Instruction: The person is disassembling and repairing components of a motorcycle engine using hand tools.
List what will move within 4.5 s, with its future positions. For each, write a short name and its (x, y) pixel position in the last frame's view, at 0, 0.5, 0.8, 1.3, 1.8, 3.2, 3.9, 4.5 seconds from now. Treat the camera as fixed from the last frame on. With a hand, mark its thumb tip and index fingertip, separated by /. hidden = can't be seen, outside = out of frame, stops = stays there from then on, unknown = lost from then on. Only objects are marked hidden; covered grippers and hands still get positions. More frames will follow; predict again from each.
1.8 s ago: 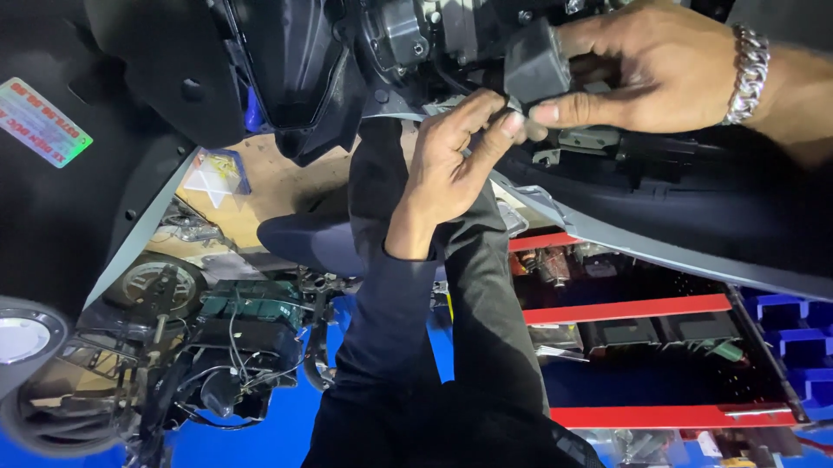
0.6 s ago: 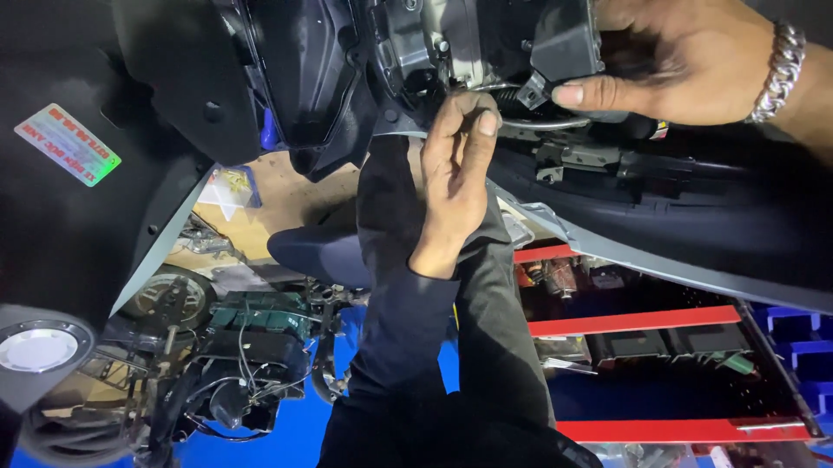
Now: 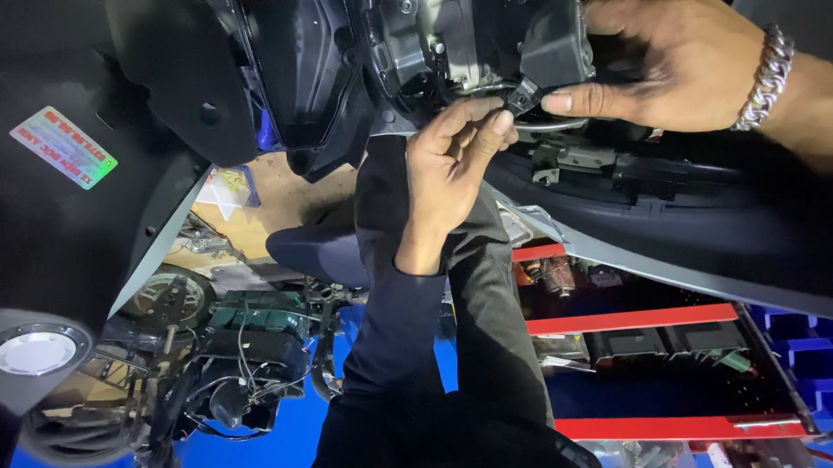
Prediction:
black plastic housing with mounting tab: (556, 49) (538, 71) (532, 69) (519, 75) (530, 86) (502, 80) (506, 90) (502, 89)
left hand: (504, 127)/(505, 110) (505, 127)/(504, 117) (492, 102)/(495, 82) (460, 146)/(479, 116) (459, 151)/(484, 120) (462, 146)/(480, 112) (463, 158)/(484, 110) (462, 141)/(472, 83)
right hand: (560, 110)/(542, 44) (543, 137)/(546, 57) (565, 99)/(528, 39) (543, 98)/(543, 51) (544, 118)/(521, 76) (500, 121)/(517, 85) (488, 99)/(524, 98) (516, 87)/(525, 93)

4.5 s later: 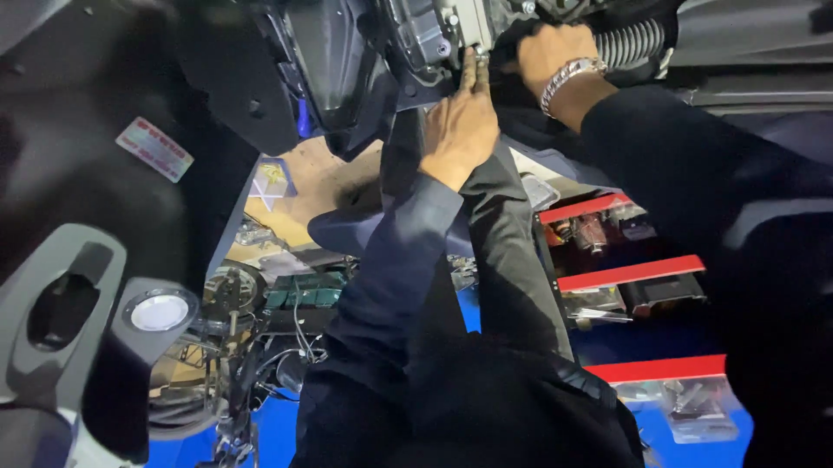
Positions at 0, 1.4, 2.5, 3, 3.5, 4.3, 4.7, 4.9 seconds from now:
black plastic housing with mounting tab: (513, 55) (500, 44) (551, 31) (532, 47) (522, 35) (538, 38) (536, 27) (543, 32)
left hand: (480, 107)/(484, 54) (479, 120)/(487, 69) (492, 136)/(518, 76) (489, 136)/(517, 95) (499, 127)/(515, 72) (488, 130)/(512, 79) (501, 51)/(509, 32) (511, 56)/outside
right hand: (526, 50)/(535, 55) (502, 62)/(518, 52) (546, 61)/(598, 25) (530, 70)/(554, 32) (520, 38)/(556, 35) (527, 65)/(570, 47) (538, 59)/(555, 36) (542, 62)/(577, 11)

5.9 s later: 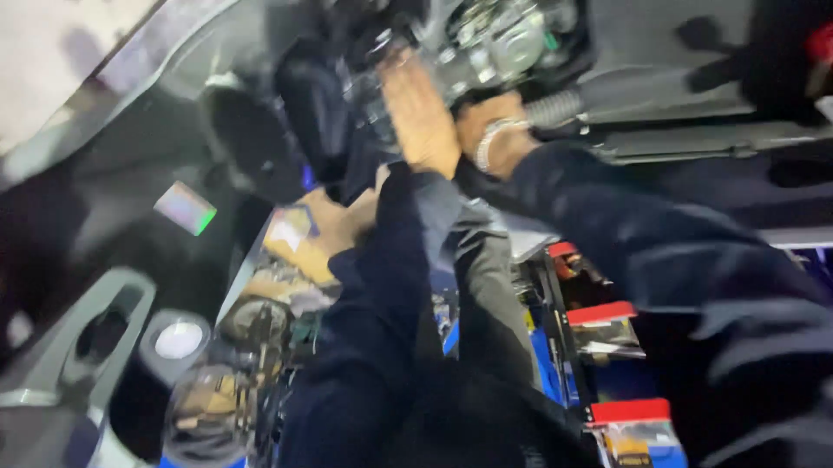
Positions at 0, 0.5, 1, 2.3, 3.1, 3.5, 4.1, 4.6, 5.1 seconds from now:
left hand: (417, 90)/(398, 53) (423, 91)/(404, 49) (463, 146)/(452, 127) (421, 174)/(413, 156) (403, 186)/(403, 171) (433, 176)/(439, 169) (470, 169)/(479, 157) (495, 167)/(504, 155) (420, 185)/(420, 172)
right hand: (465, 120)/(468, 122) (481, 140)/(493, 123) (462, 134)/(491, 113) (450, 118)/(473, 115) (462, 119)/(490, 111) (461, 119)/(495, 100) (476, 106)/(493, 101) (472, 115)/(503, 95) (512, 103)/(532, 89)

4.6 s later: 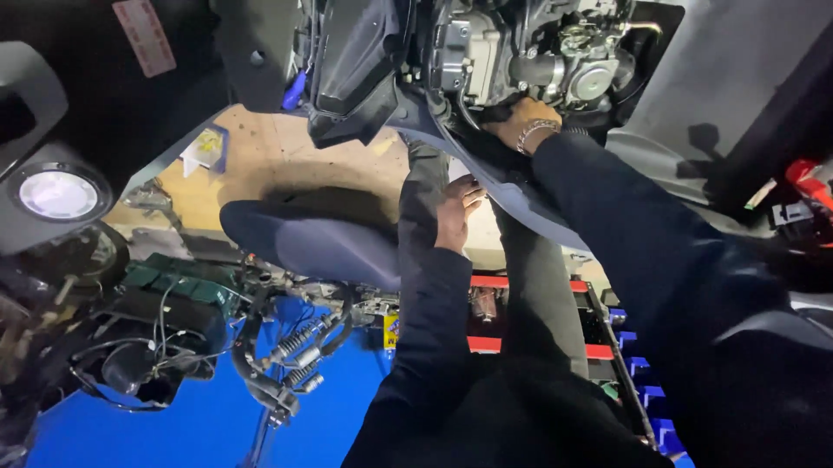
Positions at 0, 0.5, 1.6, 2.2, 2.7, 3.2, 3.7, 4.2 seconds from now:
left hand: (461, 184)/(470, 177) (427, 162)/(428, 151) (458, 139)/(473, 127) (458, 138)/(470, 122) (452, 134)/(466, 126) (461, 149)/(473, 128) (441, 131)/(455, 125) (478, 129)/(488, 121)
right hand: (486, 125)/(512, 123) (516, 133)/(532, 131) (484, 122)/(521, 120) (497, 122)/(503, 123) (489, 131)/(514, 130) (488, 117)/(519, 120) (478, 122)/(521, 128) (507, 122)/(534, 131)

